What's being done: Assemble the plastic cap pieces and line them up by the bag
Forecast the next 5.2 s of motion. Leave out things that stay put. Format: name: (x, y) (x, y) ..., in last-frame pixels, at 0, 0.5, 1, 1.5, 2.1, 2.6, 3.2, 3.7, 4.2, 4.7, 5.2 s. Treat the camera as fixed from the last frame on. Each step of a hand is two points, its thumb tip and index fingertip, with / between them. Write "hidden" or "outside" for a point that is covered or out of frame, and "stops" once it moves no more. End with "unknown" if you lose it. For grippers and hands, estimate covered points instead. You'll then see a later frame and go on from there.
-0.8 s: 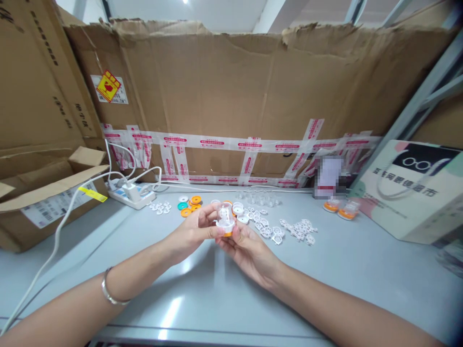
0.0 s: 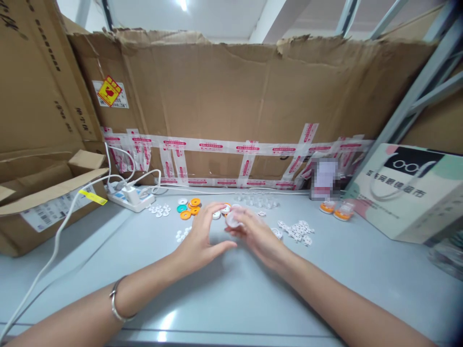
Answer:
clear-topped orange cap assembly: (234, 219) (311, 198) (316, 200) (316, 202) (317, 205) stops
orange plastic disc: (186, 215) (186, 215) (186, 215) (186, 215) (186, 215) (186, 215) (185, 215) (214, 217) (226, 239) stops
small white gear: hidden hidden hidden (164, 210) (227, 242) (225, 241) (225, 241) (225, 241) hidden hidden hidden
left hand: (232, 240)/(228, 209) (193, 195)/(195, 188) (157, 202)/(161, 203) (155, 215)/(158, 215) (225, 241)/(226, 244) (218, 219)/(219, 218) (184, 219)/(185, 217) (207, 218)/(209, 223) (217, 234)/(223, 243) (161, 220)/(163, 223) (157, 230)/(161, 231)
right hand: (236, 211)/(232, 208) (300, 199)/(306, 196) (310, 202)/(318, 195) (308, 191)/(315, 184) (270, 195)/(264, 190) (265, 198)/(259, 195) (261, 203)/(255, 203) stops

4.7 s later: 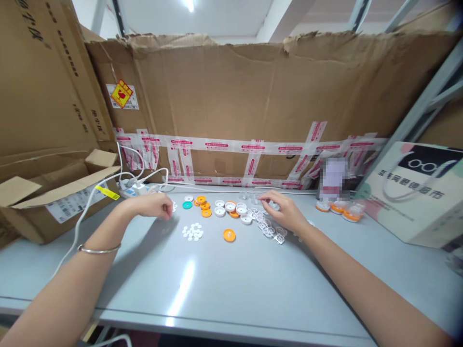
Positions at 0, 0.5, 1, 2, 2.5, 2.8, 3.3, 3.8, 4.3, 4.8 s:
small white gear: hidden (169, 224) (217, 232) (230, 232) (230, 234) (230, 235) (229, 230) stops
left hand: (169, 216)/(170, 218) (165, 224)/(168, 226) (213, 228)/(213, 230) (229, 231)/(228, 235) (226, 227)/(226, 229) (220, 239)/(229, 242) (220, 235)/(234, 234) (218, 232)/(234, 232) (218, 233)/(232, 233) (214, 221)/(223, 222)
right hand: (264, 202)/(258, 202) (264, 203)/(257, 203) (243, 220)/(240, 222) (232, 232)/(231, 236) (236, 228)/(235, 229) (238, 240)/(234, 234) (234, 235)/(230, 232) stops

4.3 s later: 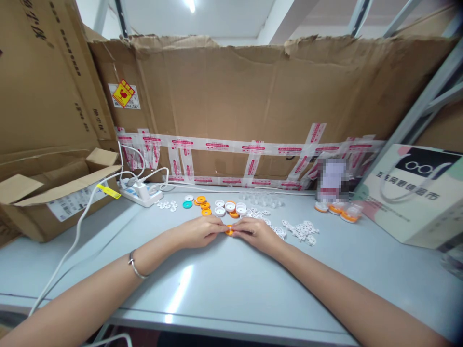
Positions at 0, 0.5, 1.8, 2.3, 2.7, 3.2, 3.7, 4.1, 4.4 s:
small white plastic insert: hidden hidden (204, 220) (225, 232) stops
small white plastic insert: hidden hidden hidden hidden hidden hidden hidden (199, 219) (229, 220)
left hand: (218, 232)/(233, 233) (214, 220)/(223, 221) (208, 220)/(210, 223) (223, 233)/(225, 236) (209, 216)/(212, 218) (194, 223)/(197, 225) (196, 225)/(198, 225) (196, 222)/(201, 223) (228, 222)/(230, 223)
right hand: (233, 235)/(228, 233) (232, 236)/(227, 233) (232, 238)/(227, 230) (232, 238)/(229, 231) (230, 242)/(229, 229) (231, 239)/(231, 222) (239, 220)/(236, 215) (239, 218)/(237, 217) (233, 223)/(228, 221)

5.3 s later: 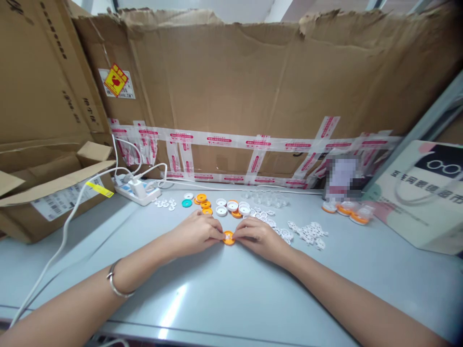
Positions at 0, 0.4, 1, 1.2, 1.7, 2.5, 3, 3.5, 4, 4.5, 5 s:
orange plastic disc: (229, 238) (229, 238) (229, 238) (229, 237) (230, 242) (233, 249) stops
small white plastic insert: hidden hidden (226, 238) (226, 237) (227, 239) hidden hidden hidden hidden hidden (232, 248)
small white plastic insert: (231, 236) (231, 237) (231, 237) (231, 237) (233, 241) (235, 248) (236, 248) stops
left hand: (221, 240)/(227, 243) (221, 240)/(227, 243) (220, 238)/(227, 242) (224, 243)/(226, 237) (231, 248)/(230, 237) (231, 254)/(232, 252) (229, 252)/(230, 254) (232, 253)/(234, 255) (233, 252)/(232, 256) (233, 253)/(232, 254) (233, 258)/(236, 238)
right hand: (237, 238)/(230, 240) (236, 238)/(231, 240) (237, 237)/(234, 234) (235, 242)/(232, 235) (235, 249)/(231, 239) (236, 246)/(235, 248) (236, 247)/(236, 246) (239, 248)/(238, 249) (238, 252)/(239, 243) (241, 248)/(238, 248) (251, 209)/(251, 209)

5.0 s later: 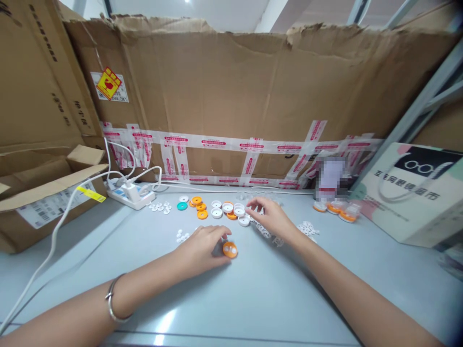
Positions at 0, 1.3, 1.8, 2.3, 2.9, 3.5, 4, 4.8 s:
orange plastic disc: (230, 250) (231, 249) (231, 251) (231, 251) (230, 248) (228, 248) (228, 239) (228, 234)
round white plastic cap: (239, 210) (234, 228) (230, 240) (229, 241) (230, 244) (229, 244) (228, 235) (228, 231)
left hand: (228, 259)/(231, 239) (231, 256)/(230, 222) (232, 242)/(233, 240) (227, 248)/(226, 251) (231, 252)/(233, 248) (229, 252)/(232, 249) (227, 245)/(233, 238) (228, 238)/(235, 229)
right hand: (245, 211)/(245, 210) (239, 231)/(238, 230) (237, 241)/(237, 242) (240, 267)/(235, 242) (234, 257)/(232, 243) (233, 255)/(230, 244) (230, 244)/(227, 235) (231, 224)/(228, 218)

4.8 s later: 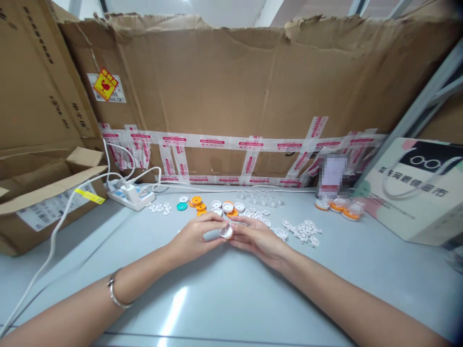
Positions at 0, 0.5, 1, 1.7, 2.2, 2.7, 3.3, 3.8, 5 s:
orange plastic disc: (226, 234) (226, 247) stops
round white plastic cap: (226, 231) (226, 242) stops
flat white slotted plate: hidden (285, 225) (274, 203) (227, 226) (220, 217) (221, 215) (228, 224) stops
small white perforated piece: hidden hidden hidden hidden hidden (262, 209) (232, 226) stops
left hand: (226, 238)/(234, 230) (227, 251)/(232, 239) (228, 244)/(233, 223) (225, 232)/(232, 215) (219, 226)/(221, 201) (220, 224)/(221, 206) (227, 233)/(232, 217) (222, 228)/(229, 213) (227, 232)/(235, 217)
right hand: (230, 225)/(227, 218) (285, 224)/(288, 219) (269, 205)/(271, 204) (229, 225)/(226, 219) (272, 212)/(268, 210) (260, 209)/(260, 211) (232, 224)/(229, 223) (229, 222)/(228, 216) (233, 222)/(224, 214)

